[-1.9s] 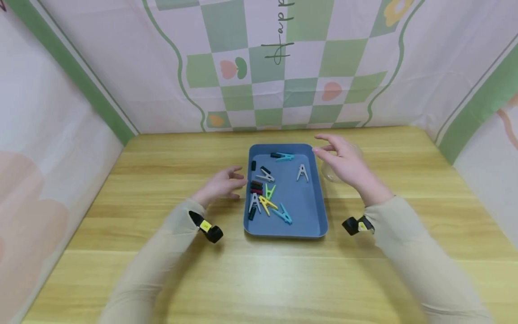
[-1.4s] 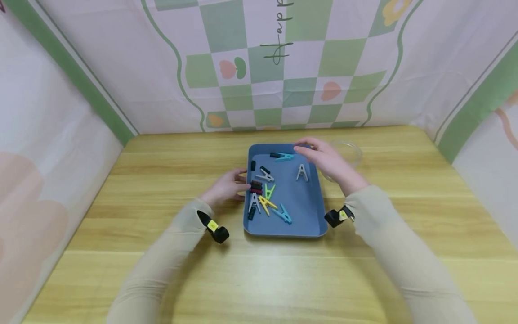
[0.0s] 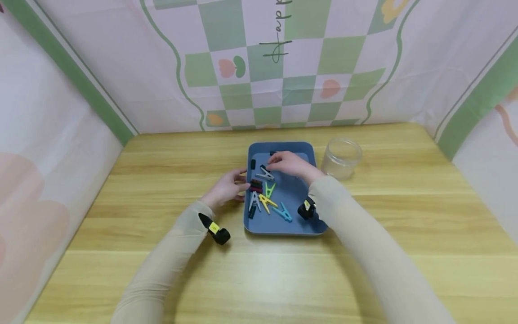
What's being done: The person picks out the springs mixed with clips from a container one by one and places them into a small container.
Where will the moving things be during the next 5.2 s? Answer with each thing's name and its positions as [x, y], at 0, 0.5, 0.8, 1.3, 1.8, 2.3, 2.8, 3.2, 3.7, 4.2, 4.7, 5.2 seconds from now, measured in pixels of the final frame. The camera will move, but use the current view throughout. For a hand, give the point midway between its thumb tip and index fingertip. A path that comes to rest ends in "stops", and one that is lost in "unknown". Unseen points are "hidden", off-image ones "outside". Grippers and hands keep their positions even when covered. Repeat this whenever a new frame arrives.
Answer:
black coil spring: [265, 168] [264, 169] [264, 169] [265, 169] [265, 170] [265, 170] [265, 170] [265, 170] [265, 170] [265, 170] [263, 165] [264, 158]

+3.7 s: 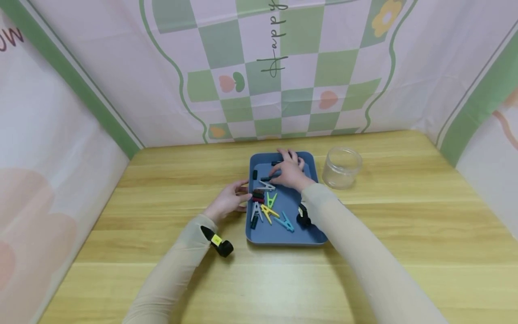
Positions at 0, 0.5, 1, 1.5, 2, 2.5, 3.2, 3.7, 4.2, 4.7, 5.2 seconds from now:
black coil spring: [266, 179] [266, 179] [264, 175] [264, 167] [268, 157] [275, 148] [290, 148] [298, 152] [308, 154] [319, 154] [333, 157]
right hand: [281, 179] [281, 178] [279, 175] [280, 167] [285, 159] [292, 149] [307, 151] [315, 154] [326, 156] [337, 157] [352, 159]

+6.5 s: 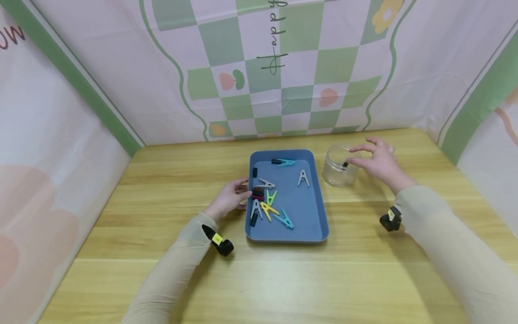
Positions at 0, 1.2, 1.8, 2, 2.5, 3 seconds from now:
black coil spring: [346, 164] [331, 178] [331, 178] [331, 178] [331, 178] hidden
right hand: [360, 155] [346, 147] [327, 146] [319, 147] [300, 155] [291, 156]

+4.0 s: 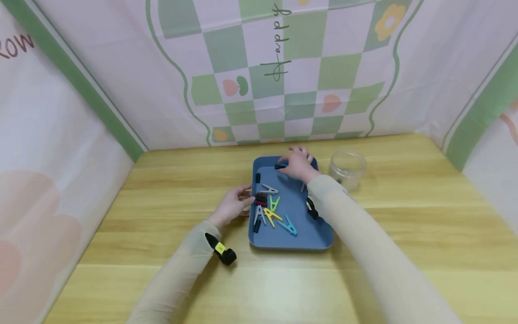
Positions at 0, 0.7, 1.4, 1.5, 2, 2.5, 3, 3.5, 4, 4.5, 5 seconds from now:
black coil spring: [279, 167] [280, 167] [279, 167] [279, 167] [279, 167] [280, 167] [280, 167] [280, 165] [279, 163] [280, 158] [286, 153]
right hand: [289, 167] [289, 168] [289, 169] [290, 169] [291, 170] [292, 170] [290, 170] [290, 169] [288, 165] [289, 161] [297, 155]

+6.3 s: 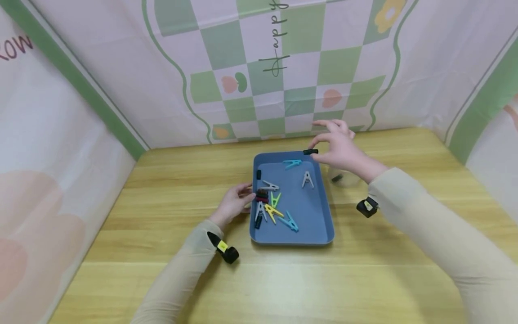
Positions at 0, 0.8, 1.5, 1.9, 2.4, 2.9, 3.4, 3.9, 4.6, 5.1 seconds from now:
black coil spring: [310, 151] [343, 154] [351, 156] [351, 156] [342, 166] stops
right hand: [322, 154] [354, 155] [362, 158] [362, 158] [360, 156] [358, 153] [351, 152] [331, 153] [317, 164] [300, 171]

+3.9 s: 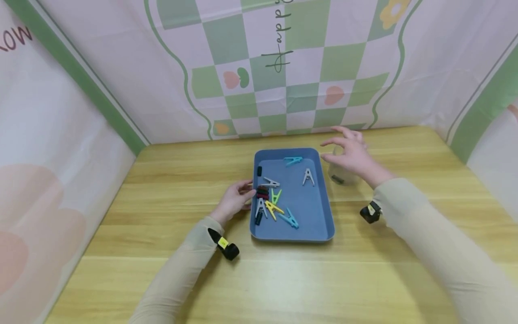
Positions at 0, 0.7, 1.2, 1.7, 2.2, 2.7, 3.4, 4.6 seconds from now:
right hand: [333, 151] [318, 161] [301, 168] [287, 169] [280, 169] [275, 169] [272, 170] [271, 171]

